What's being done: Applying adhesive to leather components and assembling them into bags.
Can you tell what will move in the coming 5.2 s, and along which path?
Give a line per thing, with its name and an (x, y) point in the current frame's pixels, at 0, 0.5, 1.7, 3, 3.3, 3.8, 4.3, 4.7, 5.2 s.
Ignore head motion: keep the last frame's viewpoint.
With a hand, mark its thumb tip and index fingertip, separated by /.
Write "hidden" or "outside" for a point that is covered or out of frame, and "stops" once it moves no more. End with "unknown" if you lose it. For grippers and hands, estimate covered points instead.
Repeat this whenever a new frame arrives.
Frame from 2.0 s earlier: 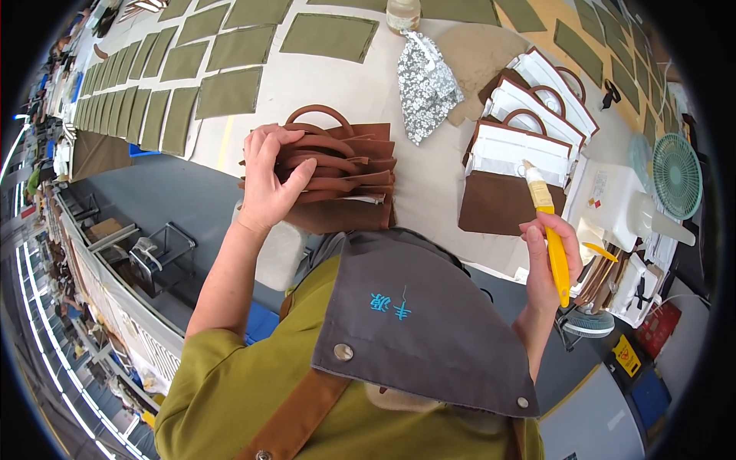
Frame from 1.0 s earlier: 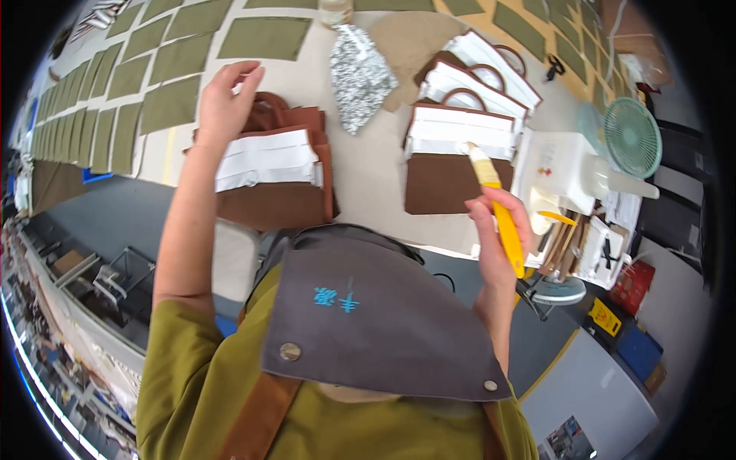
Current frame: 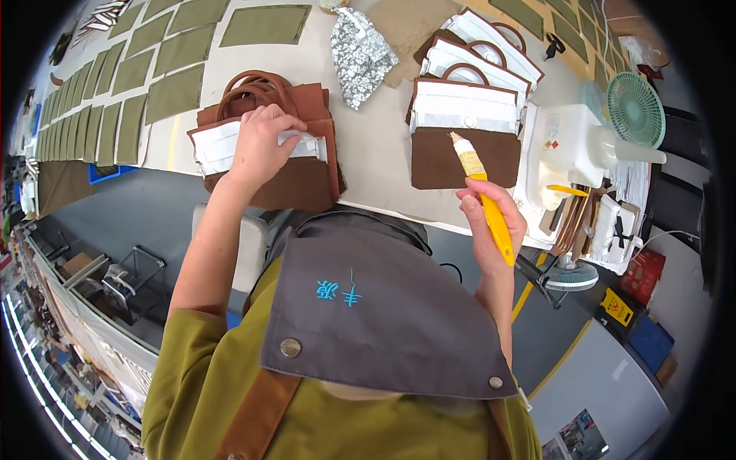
yellow-handled glue brush: (484, 195) (471, 187) (332, 119) (339, 117) (330, 97) (309, 81) (388, 110) (416, 133) (404, 127)
brown leather bag panel with white lining: (276, 163) (264, 179) (265, 183) (273, 173) (272, 178) (232, 202) (286, 163) (344, 160) (319, 172)
left hand: (291, 137)/(297, 120) (265, 161)/(269, 154) (289, 160)/(292, 156) (300, 145)/(310, 128) (293, 164)/(297, 158) (260, 199)/(257, 190) (325, 134)/(329, 120) (355, 140)/(363, 122) (351, 147)/(358, 126)
right hand: (463, 199)/(466, 182) (445, 193)/(449, 172) (320, 163)/(314, 118) (332, 147)/(321, 113) (325, 128)/(311, 92) (301, 125)/(293, 76) (360, 145)/(372, 94) (400, 157)/(405, 121) (383, 153)/(387, 117)

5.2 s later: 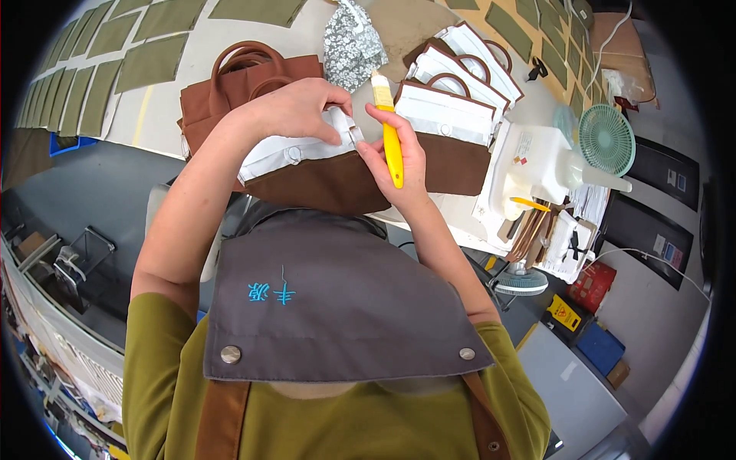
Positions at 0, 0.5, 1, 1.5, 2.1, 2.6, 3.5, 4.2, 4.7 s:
yellow-handled glue brush: (389, 128) (366, 104) (283, 88) (344, 74) (348, 65) (370, 94) (465, 146) (438, 147) (418, 144)
brown leather bag panel with white lining: (313, 164) (296, 156) (257, 167) (271, 154) (296, 156) (305, 181) (316, 179) stops
left hand: (334, 141)/(343, 121) (310, 155)/(286, 118) (288, 194)/(246, 136) (231, 151)/(254, 144) (283, 101)/(295, 96) (322, 126)/(327, 104) (343, 132)/(347, 111) (339, 136)/(349, 116) (340, 137)/(350, 117)
right hand: (363, 150)/(374, 116) (334, 131)/(346, 86) (253, 132)/(258, 71) (308, 110)/(319, 52) (313, 106)/(328, 45) (338, 124)/(349, 78) (440, 136)/(433, 127) (404, 138)/(403, 135) (381, 142)/(386, 137)

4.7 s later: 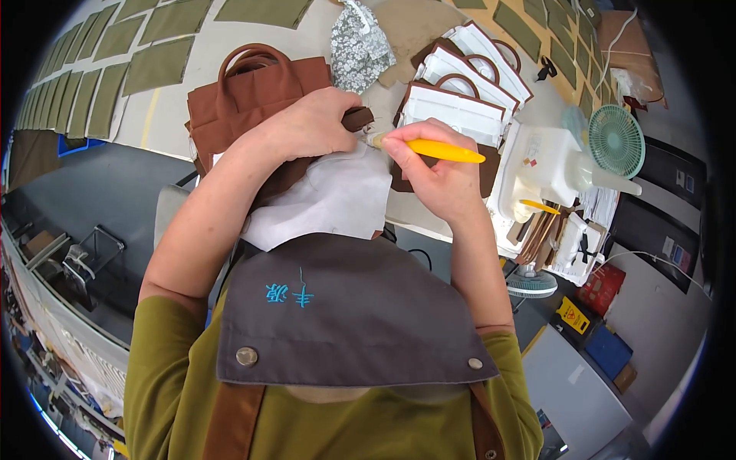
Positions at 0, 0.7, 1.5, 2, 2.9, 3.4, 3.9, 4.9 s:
yellow-handled glue brush: (423, 147) (435, 138) (421, 136) (506, 112) (454, 90) (485, 137) (558, 232) (539, 225)
brown leather bag panel with white lining: (322, 186) (320, 186) (321, 188) (320, 179) (336, 140) (400, 177) (418, 178) (409, 180)
left hand: (345, 141)/(355, 120) (342, 143)/(353, 123) (342, 143)/(352, 120) (340, 127)/(355, 105) (354, 92)/(339, 81) (433, 143)/(432, 125) (449, 154)/(446, 138) (439, 163)/(440, 148)
right hand: (385, 146)/(391, 141) (396, 137)/(403, 133) (388, 137)/(394, 133) (475, 101)/(474, 95) (360, 137)/(440, 62) (447, 151)/(483, 119) (553, 223)/(556, 209) (526, 213)/(530, 212)

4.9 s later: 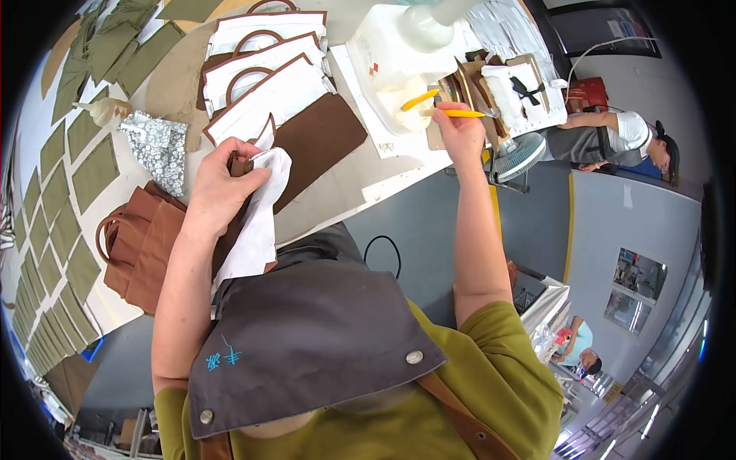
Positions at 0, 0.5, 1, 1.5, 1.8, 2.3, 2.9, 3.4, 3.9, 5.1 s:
yellow-handled glue brush: (453, 113) (462, 133) (480, 133) (345, 157) (322, 157) (325, 157) (471, 93) (244, 188) (256, 206) (122, 172)
brown leather bag panel with white lining: (253, 213) (253, 224) (267, 219) (278, 217) (282, 215) (286, 216) (272, 222) (174, 217) (166, 230) (173, 246)
left hand: (265, 174)/(257, 160) (270, 176)/(262, 165) (277, 179)/(273, 157) (288, 176)/(286, 152) (292, 175)/(290, 152) (291, 175)/(292, 150) (279, 175)/(275, 152) (121, 202)/(126, 186) (126, 217)/(132, 198) (182, 227)/(156, 204)
right hand: (430, 114)/(434, 109) (450, 117)/(449, 121) (485, 130)/(481, 126) (317, 171)/(317, 152) (301, 175)/(298, 160) (301, 171)/(300, 162) (425, 77)/(437, 68) (238, 251)/(220, 190) (248, 231)/(231, 211) (126, 212)/(89, 181)

